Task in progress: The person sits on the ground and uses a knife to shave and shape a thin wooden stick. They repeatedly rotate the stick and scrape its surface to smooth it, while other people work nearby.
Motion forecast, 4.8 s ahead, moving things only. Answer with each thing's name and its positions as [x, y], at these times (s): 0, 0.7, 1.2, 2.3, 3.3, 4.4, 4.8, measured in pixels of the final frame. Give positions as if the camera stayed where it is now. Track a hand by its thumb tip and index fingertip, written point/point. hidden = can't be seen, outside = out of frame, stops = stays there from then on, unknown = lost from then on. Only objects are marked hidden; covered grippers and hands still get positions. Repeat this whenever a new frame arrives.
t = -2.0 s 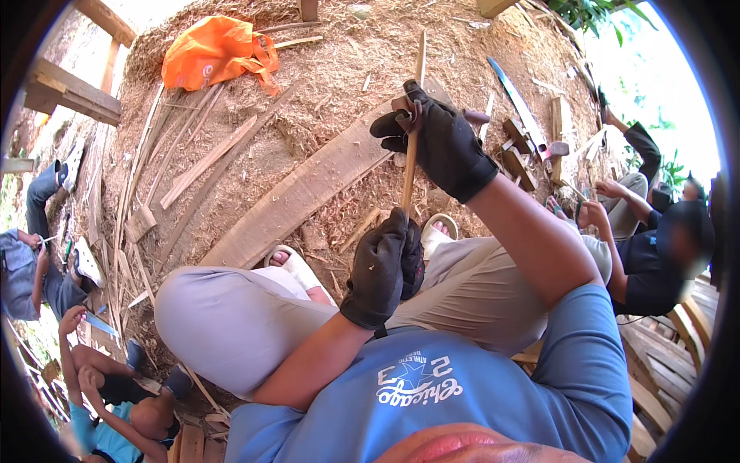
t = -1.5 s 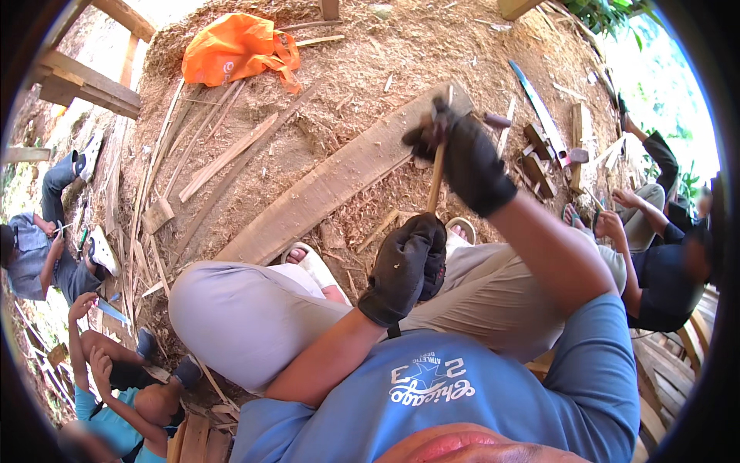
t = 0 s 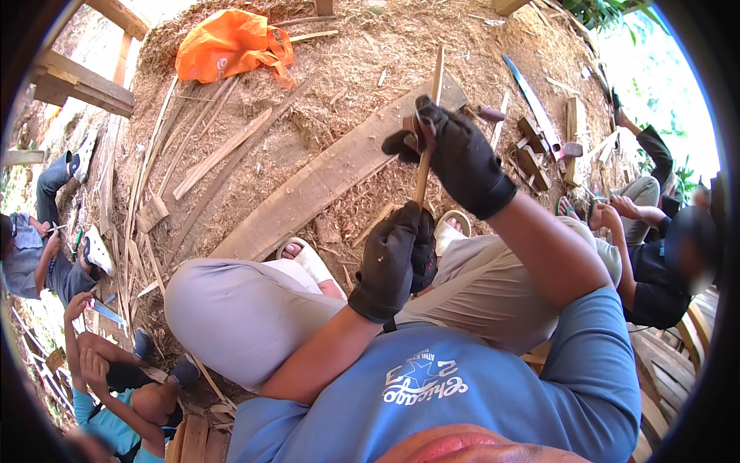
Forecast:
thin wooden stick: [428, 148] [420, 143] [434, 147] [387, 181] [442, 169] [400, 128] [396, 135]
folded brown sandpaper: [420, 130] [405, 143] [440, 82] [369, 250] [447, 100] [386, 152] [382, 164]
left hand: [413, 207]/[417, 240] [407, 204]/[416, 237] [410, 203]/[418, 233] [378, 253]/[400, 241] [404, 238]/[409, 280] [384, 198]/[398, 232] [386, 213]/[402, 244]
right hand: [433, 98]/[410, 122] [424, 106]/[406, 138] [450, 69]/[425, 89] [374, 210]/[359, 241] [466, 65]/[428, 82] [399, 114]/[390, 153] [396, 125]/[385, 168]

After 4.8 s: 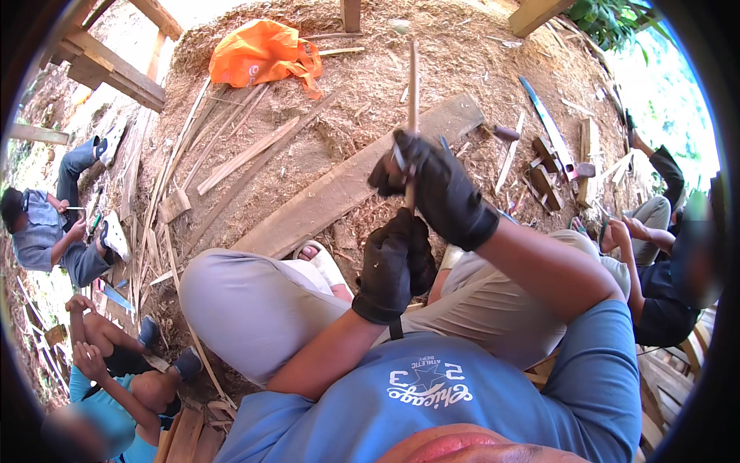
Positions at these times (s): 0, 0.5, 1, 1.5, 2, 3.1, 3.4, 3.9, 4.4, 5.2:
thin wooden stick: [413, 139] [444, 157] [437, 146] [417, 135] [402, 148] [416, 181] [438, 189] [432, 198] [441, 188] [444, 195]
folded brown sandpaper: [399, 163] [454, 85] [439, 91] [403, 154] [390, 182] [402, 203] [445, 149] [436, 160] [436, 174] [451, 153]
left hand: [401, 211]/[415, 240] [421, 208]/[428, 244] [414, 204]/[424, 238] [400, 194]/[412, 228] [382, 194]/[408, 205] [408, 240]/[412, 256] [411, 247]/[416, 257] [412, 248]/[413, 258] [411, 251]/[415, 256] [422, 246]/[416, 257]
right hand: [413, 128]/[402, 168] [467, 66]/[442, 96] [447, 71]/[423, 95] [416, 122]/[400, 156] [394, 171]/[370, 192] [415, 197]/[407, 199] [450, 154]/[441, 161] [441, 178]/[432, 178] [446, 192]/[438, 190] [459, 175]/[442, 171]

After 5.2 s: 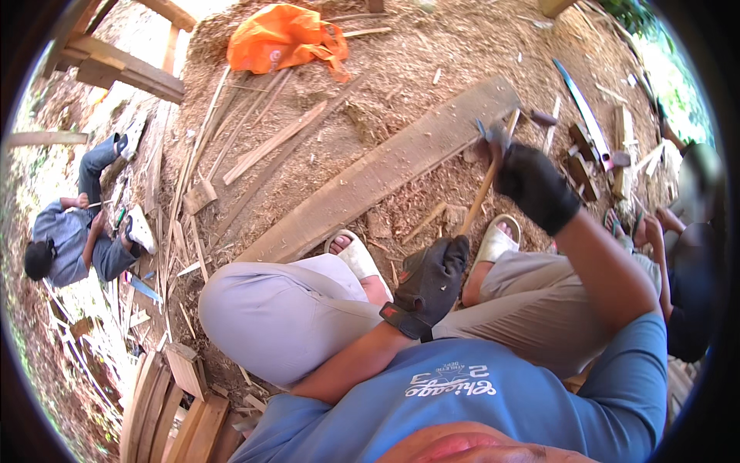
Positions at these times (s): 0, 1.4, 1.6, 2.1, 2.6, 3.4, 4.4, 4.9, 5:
thin wooden stick: [484, 188] [673, 234] [694, 200] [672, 126] [626, 104] [463, 134] [450, 121] [448, 126] [442, 131]
folded brown sandpaper: [491, 141] [673, 96] [656, 86] [619, 64] [553, 101] [501, 157] [470, 100] [483, 94] [470, 104]
left hand: [461, 243]/[453, 253] [470, 271]/[464, 263] [471, 282]/[463, 269] [484, 285]/[482, 273] [447, 324]/[450, 297] [437, 135]/[408, 118] [416, 151]/[418, 153] [427, 151]/[419, 157] [424, 156]/[417, 161]

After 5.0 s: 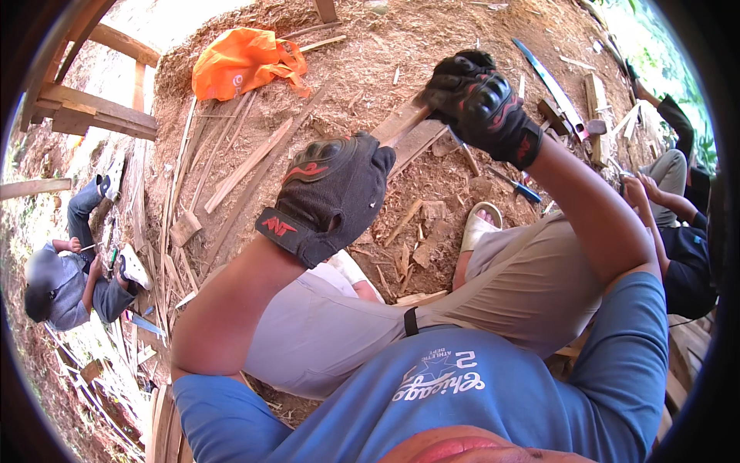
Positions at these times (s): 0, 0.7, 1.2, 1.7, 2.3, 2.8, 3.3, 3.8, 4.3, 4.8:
thin wooden stick: [399, 133] [402, 128] [398, 126] [407, 132] [401, 135] [406, 133] [403, 132] [415, 143] [409, 138] [418, 147]
folded brown sandpaper: [425, 101] [435, 98] [454, 82] [463, 85] [460, 89] [475, 87] [461, 91] [416, 128] [446, 105] hidden
left hand: [380, 161]/[375, 167] [379, 153]/[367, 165] [383, 148]/[363, 158] [373, 154]/[367, 162] [371, 156]/[368, 166] [370, 150]/[366, 163] [369, 156]/[372, 160] [392, 152]/[394, 161] [382, 156]/[386, 169] [386, 159]/[387, 181]
right hand: [428, 116]/[418, 103] [438, 115]/[433, 103] [450, 102]/[449, 86] [457, 97]/[457, 89] [459, 101]/[459, 95] [471, 96]/[469, 91] [463, 100]/[459, 94] [439, 130]/[431, 127] [446, 119]/[447, 118] [433, 139]/[432, 132]

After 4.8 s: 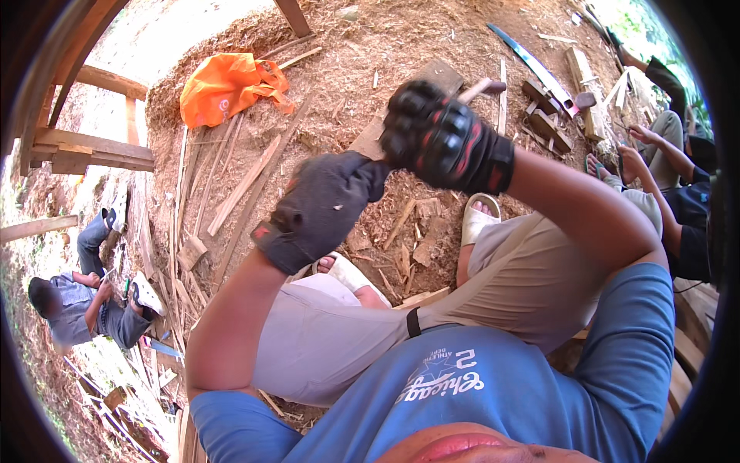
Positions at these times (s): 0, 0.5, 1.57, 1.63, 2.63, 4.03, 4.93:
thin wooden stick: [387, 148] [390, 157] [366, 149] [378, 154] [343, 116] [387, 157] [388, 168]
folded brown sandpaper: hidden hidden [428, 103] [403, 134] [443, 73] [400, 152] [407, 125]
left hand: [354, 165]/[360, 187] [360, 167]/[361, 186] [349, 162]/[348, 174] [365, 168]/[361, 176] [313, 135]/[310, 139] [367, 156]/[353, 160] [377, 175]/[359, 176]
right hand: [403, 138]/[400, 131] [391, 152]/[395, 148] [428, 109]/[433, 105] [411, 131]/[413, 127] [445, 77]/[463, 74] [401, 134]/[404, 123] [405, 163]/[403, 152]

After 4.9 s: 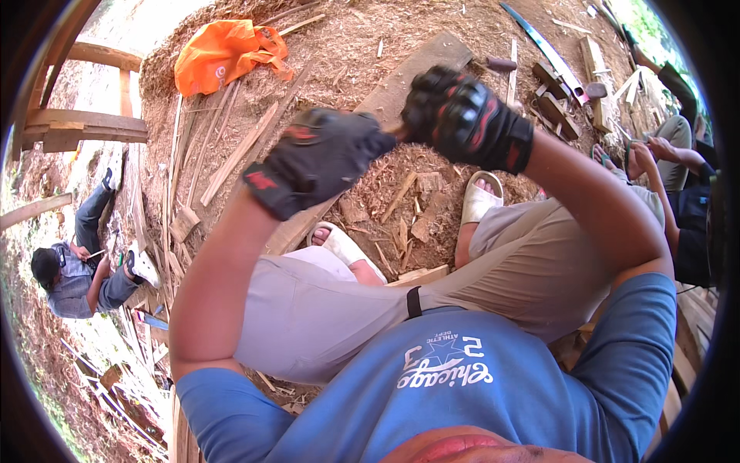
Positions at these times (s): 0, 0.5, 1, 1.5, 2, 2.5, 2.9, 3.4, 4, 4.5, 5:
thin wooden stick: [393, 135] [382, 91] [344, 97] [395, 128] [367, 91] [368, 104] [348, 105] [347, 95] [344, 107] [339, 80] [418, 7]
folded brown sandpaper: [416, 92] [421, 77] [456, 63] [404, 124] [447, 68] [444, 76] [501, 29] [497, 18] [466, 8] [415, 38] outside
left hand: [380, 142]/[360, 143] [360, 105]/[348, 114] [305, 114]/[299, 118] [382, 138]/[364, 131] [353, 103]/[326, 116] [358, 118]/[330, 126] [305, 131]/[294, 135] [288, 151]/[309, 144] [315, 174]/[346, 190] [316, 211]/[343, 169] [412, 126]/[419, 104]
right hand: [412, 131]/[410, 120] [427, 78]/[429, 71] [453, 66]/[464, 56] [408, 122]/[413, 119] [448, 78]/[456, 64] [446, 84]/[449, 66] [507, 22]/[509, 15] [492, 13]/[492, 5] outside [486, 59]/[364, 16] unknown

